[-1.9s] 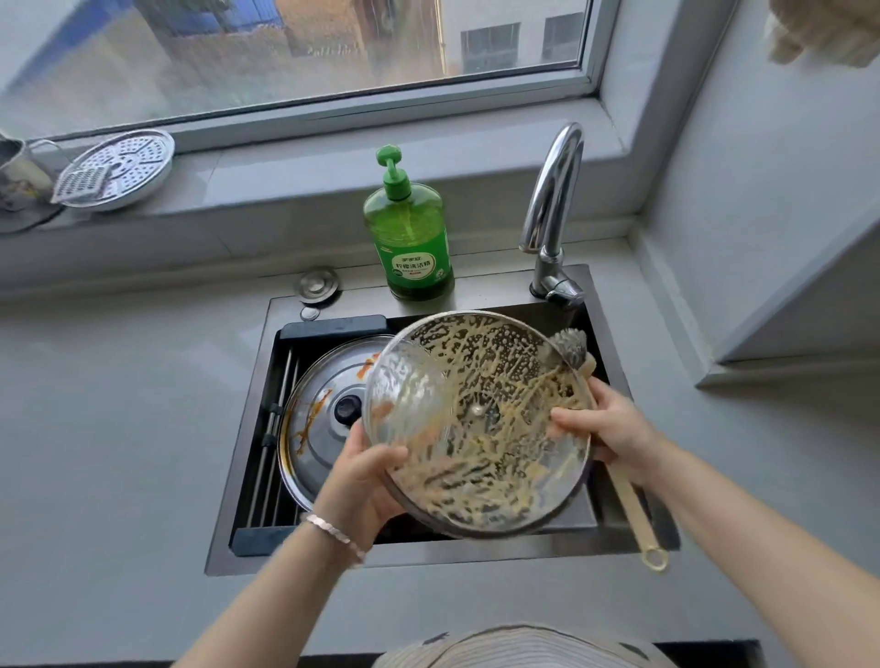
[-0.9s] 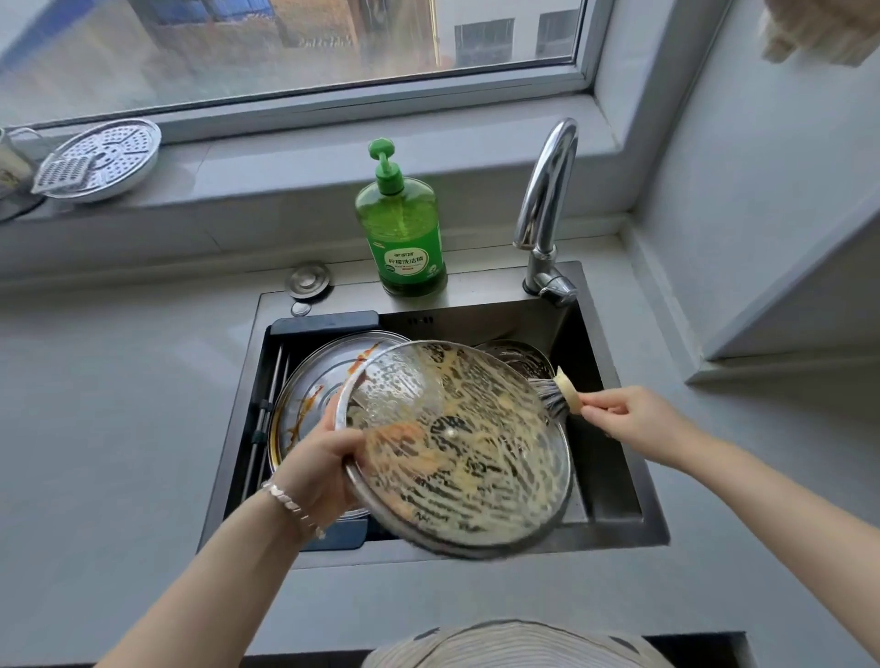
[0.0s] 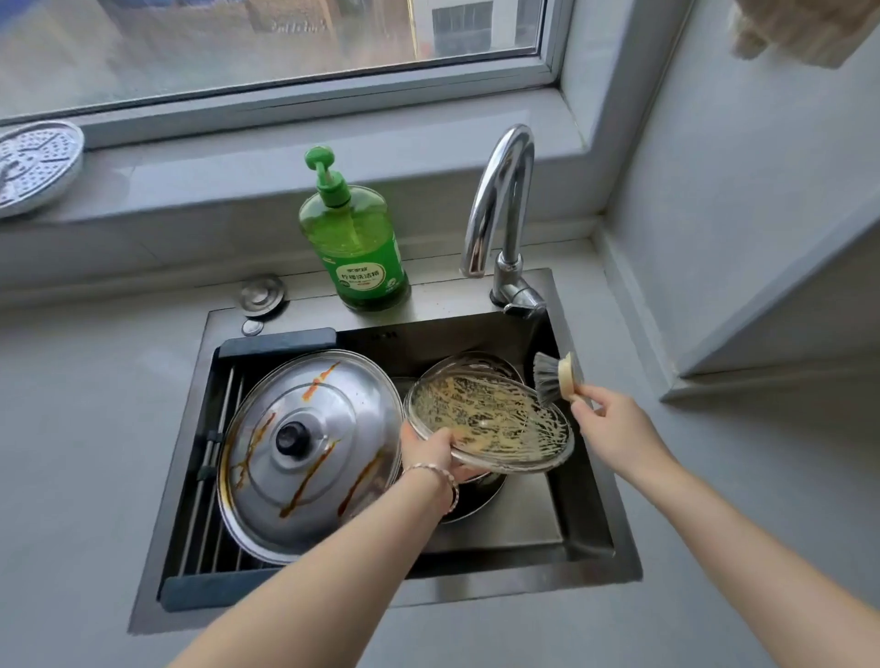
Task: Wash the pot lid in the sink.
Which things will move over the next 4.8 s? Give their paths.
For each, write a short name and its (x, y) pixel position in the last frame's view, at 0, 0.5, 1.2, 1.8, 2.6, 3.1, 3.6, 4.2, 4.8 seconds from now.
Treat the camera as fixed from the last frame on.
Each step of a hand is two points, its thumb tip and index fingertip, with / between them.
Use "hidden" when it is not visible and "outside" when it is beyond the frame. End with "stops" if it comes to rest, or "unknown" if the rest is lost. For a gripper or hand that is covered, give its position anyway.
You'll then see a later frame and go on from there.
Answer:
small glass pot lid: (490, 420) (472, 423) (458, 427) stops
steel pot lid with black knob: (308, 452) (308, 452) (308, 452) (308, 452) (308, 452) (306, 450) (323, 450) (288, 440) (360, 400)
long-handled dish brush: (564, 377) (535, 372) (452, 330) (365, 236) (353, 237) (376, 370) (410, 400) (456, 403) (375, 485)
left hand: (451, 444)/(432, 412) (426, 438)/(438, 436) (370, 297)/(382, 280) (346, 144)/(342, 174) (339, 137)/(343, 145) (263, 468)/(216, 484) (227, 496)/(246, 514) (165, 428)/(204, 435) (256, 375)/(298, 401)
right hand: (572, 398)/(559, 383) (544, 385)/(535, 373) (458, 343)/(455, 331) (369, 249)/(366, 244) (361, 248)/(352, 239) (387, 377)/(374, 368) (419, 412)/(409, 399) (465, 422)/(456, 405) (398, 512)/(360, 492)

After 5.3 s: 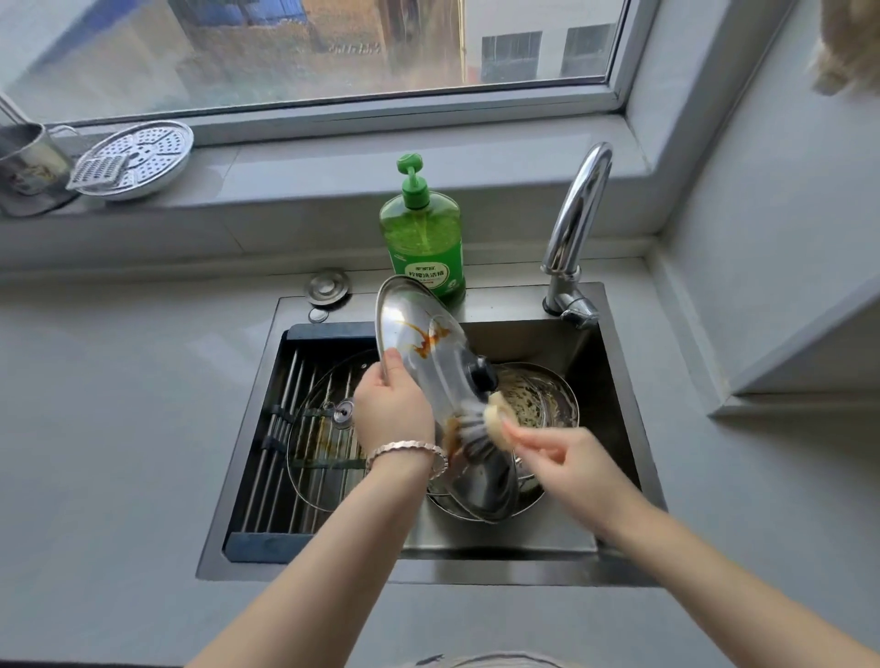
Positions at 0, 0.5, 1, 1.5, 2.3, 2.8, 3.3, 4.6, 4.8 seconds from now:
steel pot lid with black knob: (447, 393) (462, 414) (456, 420) (442, 409) (437, 408) (510, 471) (520, 462) (472, 433) (471, 434)
long-handled dish brush: (496, 423) (518, 413) (546, 436) (495, 450) (555, 435) (577, 369) (548, 368) (518, 447) (512, 444)
left hand: (380, 345)/(409, 384) (383, 365)/(415, 401) (369, 365)/(391, 404) (357, 370)/(388, 398) (349, 380)/(358, 398) (407, 381)/(413, 404) (438, 351)/(433, 376) (412, 383)/(435, 400) (416, 382)/(439, 403)
right hand: (505, 444)/(491, 421) (527, 438)/(514, 409) (550, 450)/(534, 429) (512, 475)/(485, 453) (570, 452)/(544, 431) (538, 398)/(574, 373) (514, 408)/(534, 424) (521, 461)/(520, 421) (515, 455)/(514, 414)

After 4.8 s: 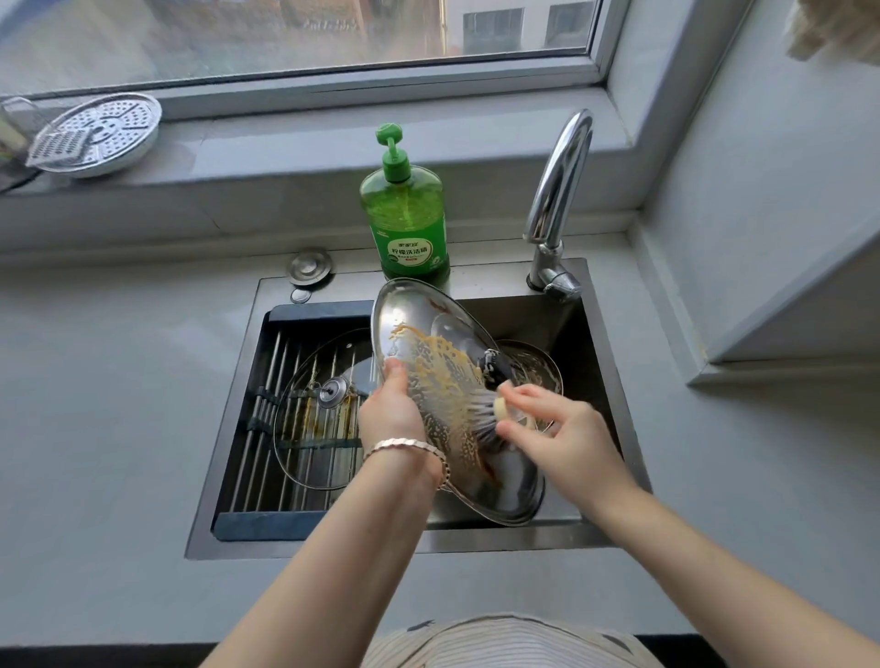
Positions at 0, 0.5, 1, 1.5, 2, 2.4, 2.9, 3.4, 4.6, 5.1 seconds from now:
steel pot lid with black knob: (457, 399) (454, 394) (430, 375) (415, 387) (429, 391) (414, 382) (417, 384) (438, 406) (479, 445) (468, 412)
long-handled dish brush: (498, 412) (517, 396) (491, 433) (481, 451) (475, 459) (518, 446) (522, 421) (533, 399) (548, 354) (543, 422)
left hand: (401, 354)/(425, 374) (394, 355)/(411, 371) (367, 349)/(380, 368) (355, 361)/(371, 376) (354, 362)/(372, 382) (329, 351)/(350, 372) (336, 349)/(361, 363) (357, 364)/(378, 380) (387, 382)/(403, 401) (430, 366)/(444, 384)
right hand: (500, 422)/(499, 383) (508, 401)/(511, 370) (493, 455)/(490, 407) (482, 481)/(460, 447) (485, 489)/(465, 460) (517, 472)/(502, 434) (530, 444)/(521, 405) (525, 402)/(522, 368) (501, 395)/(519, 374) (482, 351)/(505, 375)

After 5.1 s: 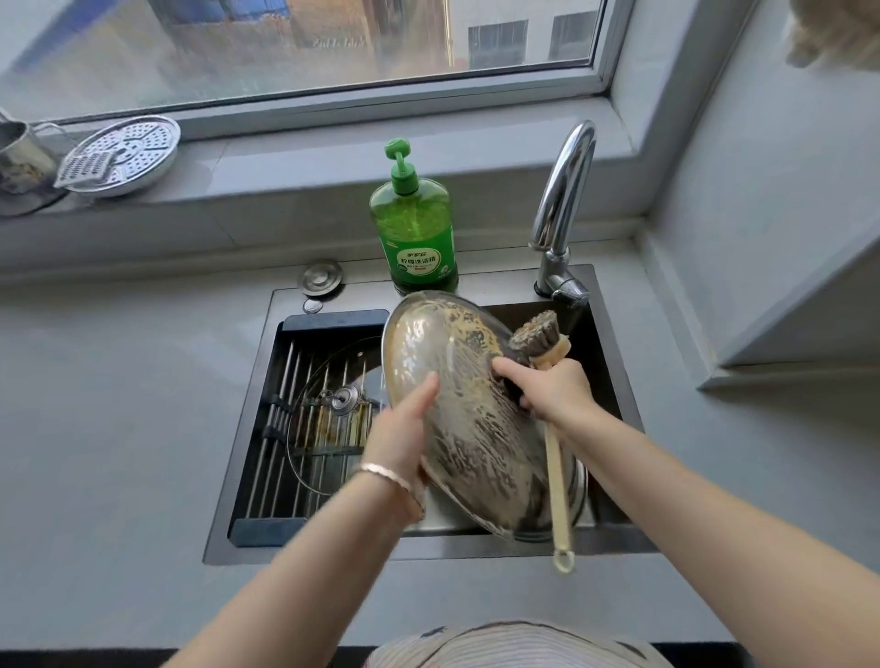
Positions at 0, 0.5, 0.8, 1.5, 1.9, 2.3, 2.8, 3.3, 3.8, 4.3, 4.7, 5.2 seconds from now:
steel pot lid with black knob: (477, 417) (455, 423) (455, 407) (449, 399) (419, 369) (419, 379) (410, 394) (422, 384) (434, 393) (438, 403) (454, 420) (471, 451)
long-handled dish brush: (551, 427) (505, 426) (525, 409) (530, 407) (489, 437) (502, 439) (515, 448) (533, 440) (559, 410) (527, 406) (544, 401) (599, 432)
left hand: (439, 372)/(453, 390) (383, 378)/(413, 406) (382, 358)/(412, 395) (377, 359)/(401, 383) (344, 348)/(369, 364) (343, 361)/(367, 381) (329, 376)/(349, 402) (335, 358)/(361, 375) (351, 364)/(379, 379) (355, 366)/(384, 381) (374, 368)/(398, 383) (377, 383)/(396, 403)
right hand: (490, 357)/(514, 381) (495, 424)/(494, 391) (511, 413)/(515, 391) (514, 401)/(522, 380) (479, 454)/(484, 401) (487, 460)/(488, 401) (498, 468)/(493, 409) (536, 454)/(530, 405) (545, 413)/(549, 384) (520, 410)/(523, 372) (526, 399)/(533, 370) (527, 380)/(544, 365)

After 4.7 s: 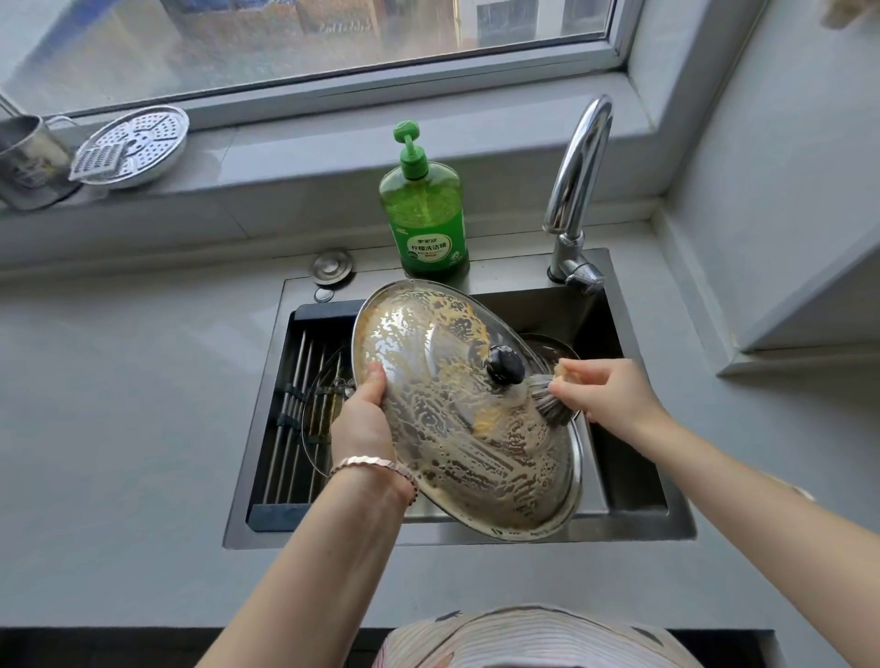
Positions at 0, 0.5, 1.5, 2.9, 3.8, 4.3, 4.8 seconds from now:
steel pot lid with black knob: (467, 408) (485, 438) (444, 384) (425, 365) (420, 374) (427, 367) (430, 374)
long-handled dish brush: (558, 388) (615, 420) (508, 393) (505, 415) (501, 445) (567, 421) (543, 415)
left hand: (386, 355)/(410, 371) (390, 371)/(409, 391) (360, 367)/(406, 379) (363, 347)/(395, 363) (343, 362)/(368, 373) (344, 352)/(372, 362) (346, 358)/(373, 365)
right hand: (540, 386)/(547, 356) (541, 367)/(558, 352) (505, 376)/(508, 334) (495, 416)/(496, 379) (489, 462)/(474, 409) (553, 423)/(549, 387) (530, 429)/(526, 391)

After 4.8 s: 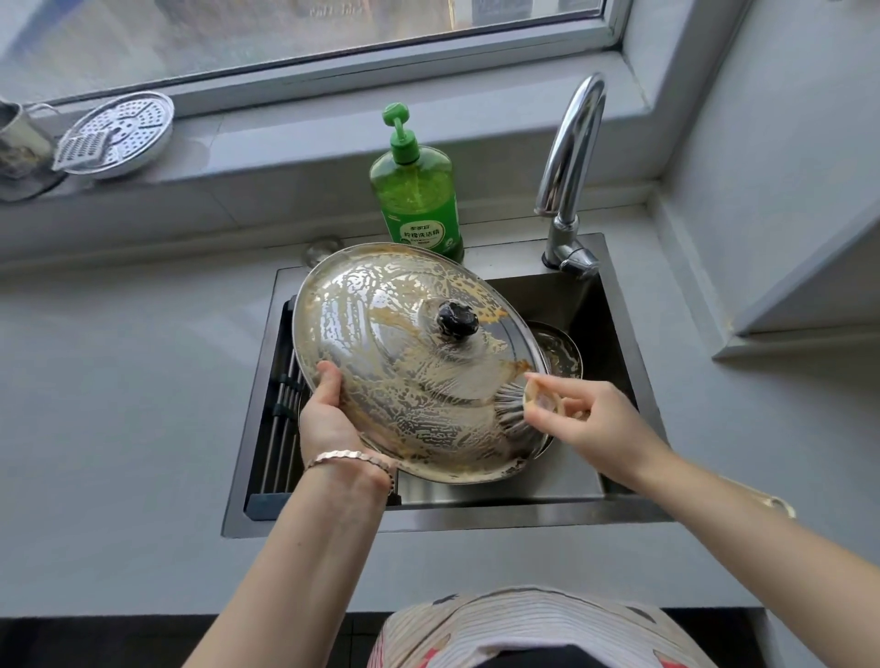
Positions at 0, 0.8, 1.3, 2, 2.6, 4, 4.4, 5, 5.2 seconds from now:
steel pot lid with black knob: (422, 361) (451, 383) (442, 376) (468, 397) (428, 340) (444, 376) (498, 334) (550, 365) (531, 376)
long-handled dish brush: (536, 401) (563, 362) (559, 367) (586, 308) (574, 356) (560, 399) (586, 361) (563, 285) (524, 284)
left hand: (337, 346)/(364, 352) (364, 358)/(399, 361) (339, 335)/(369, 375) (353, 355)/(383, 383) (318, 305)/(354, 326) (373, 349)/(390, 366) (484, 331)/(490, 335) (514, 359)/(488, 296) (491, 355)/(494, 355)
right hand: (524, 414)/(520, 377) (549, 360)/(548, 351) (542, 365)/(548, 345) (573, 309)/(580, 286) (562, 357)/(564, 341) (544, 390)/(546, 375) (564, 402)/(555, 323) (560, 290)/(520, 247) (531, 288)/(490, 251)

